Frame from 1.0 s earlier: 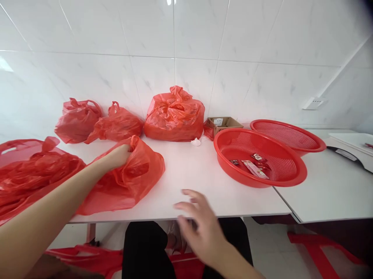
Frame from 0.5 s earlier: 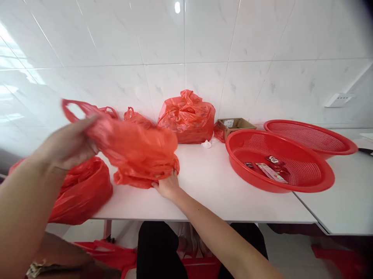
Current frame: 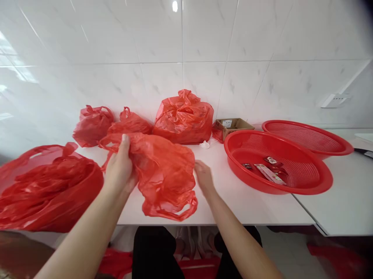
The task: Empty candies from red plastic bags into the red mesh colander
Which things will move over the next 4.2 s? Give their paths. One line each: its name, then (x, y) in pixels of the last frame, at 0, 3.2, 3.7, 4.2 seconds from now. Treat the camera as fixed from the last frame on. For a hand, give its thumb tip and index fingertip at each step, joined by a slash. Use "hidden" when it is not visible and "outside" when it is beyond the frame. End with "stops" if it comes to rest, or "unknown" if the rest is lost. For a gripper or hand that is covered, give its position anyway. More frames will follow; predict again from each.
small red plastic bag: (160, 172) (219, 203) (224, 205) (215, 207)
long pink candy packet: (270, 174) (271, 173) (259, 147) (206, 193)
left hand: (127, 137)/(135, 137) (203, 196)/(198, 174) (202, 191)/(200, 174) (195, 201)/(198, 177)

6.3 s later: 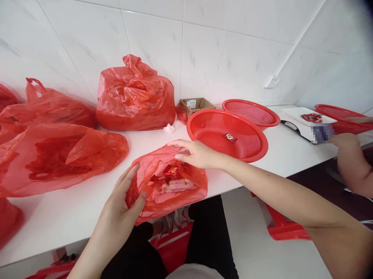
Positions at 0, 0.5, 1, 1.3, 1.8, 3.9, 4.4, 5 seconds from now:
small red plastic bag: (166, 184) (169, 182) (168, 185) (168, 185) (167, 182) (155, 190) (129, 192) (124, 238)
red and white wrapped candy: (230, 137) (230, 137) (230, 137) (231, 152) (153, 179) (153, 179) hidden hidden
left hand: (143, 189)/(138, 164) (146, 189)/(140, 165) (144, 191)/(137, 166) (144, 191)/(137, 166) (144, 186)/(134, 162) (120, 216)/(115, 207) unknown
right hand: (176, 155)/(169, 145) (225, 160)/(219, 159) unknown

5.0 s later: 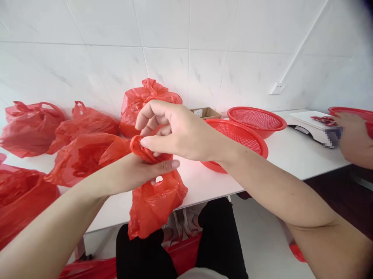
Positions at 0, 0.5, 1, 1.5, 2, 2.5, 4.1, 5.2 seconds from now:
small red plastic bag: (154, 198) (157, 184) (171, 183) (172, 176) (170, 196) (170, 196) (163, 186) (160, 186)
left hand: (175, 160)/(172, 164) (167, 146)/(164, 160) (160, 155)/(170, 149) (145, 174)/(153, 170) (158, 183)/(161, 185) (158, 187)/(161, 187) (166, 174)/(174, 177) (162, 179)/(163, 177)
right hand: (147, 139)/(146, 132) (167, 149)/(171, 152) (168, 157)/(161, 157) (191, 148)/(191, 157) (178, 174)/(180, 179) (179, 175)/(182, 181) unknown

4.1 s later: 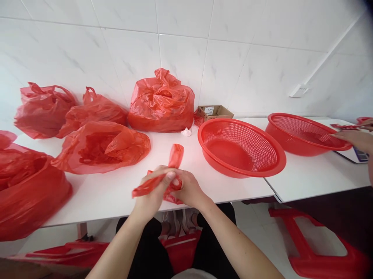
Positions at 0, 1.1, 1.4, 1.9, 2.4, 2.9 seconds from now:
small red plastic bag: (169, 184) (167, 185) (171, 190) (173, 209) (160, 213) (159, 228)
left hand: (174, 173)/(182, 176) (169, 177)/(170, 175) (167, 178)/(166, 174) (164, 179)/(161, 177) (165, 184)/(169, 181) (168, 200)/(171, 203)

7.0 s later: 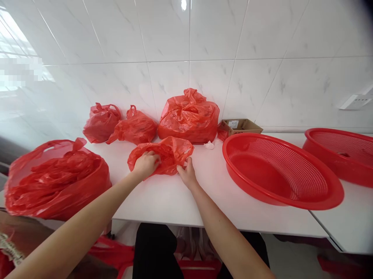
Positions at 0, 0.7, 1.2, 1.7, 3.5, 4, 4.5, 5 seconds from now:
open red bag holding spare bags: (163, 156) (159, 159) (156, 157) (152, 154) stops
small red plastic bag: hidden hidden (157, 171) (204, 217) (191, 192) (197, 201) (206, 200) (193, 217)
left hand: (162, 160)/(159, 160) (154, 145)/(153, 146) (165, 159)/(171, 167) (210, 193)/(211, 186) (174, 174)/(189, 182) (186, 185)/(187, 185) (188, 195)/(189, 184) (173, 201)/(175, 204)
right hand: (177, 167)/(179, 161) (172, 172)/(172, 167) unknown

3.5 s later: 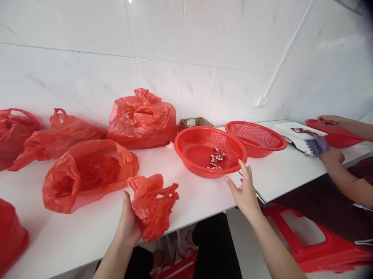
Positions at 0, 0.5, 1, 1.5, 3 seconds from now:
small red plastic bag: (153, 203) (160, 210) (165, 207) (158, 230) (176, 205)
left hand: (129, 190)/(150, 192) (145, 197)/(148, 196) (144, 210)/(145, 196) (132, 221)/(136, 223) (148, 211)/(146, 196)
right hand: (229, 179)/(238, 163) (185, 209)/(182, 214) (199, 212)/(187, 213) (182, 255)/(182, 249) (211, 164)/(210, 155)

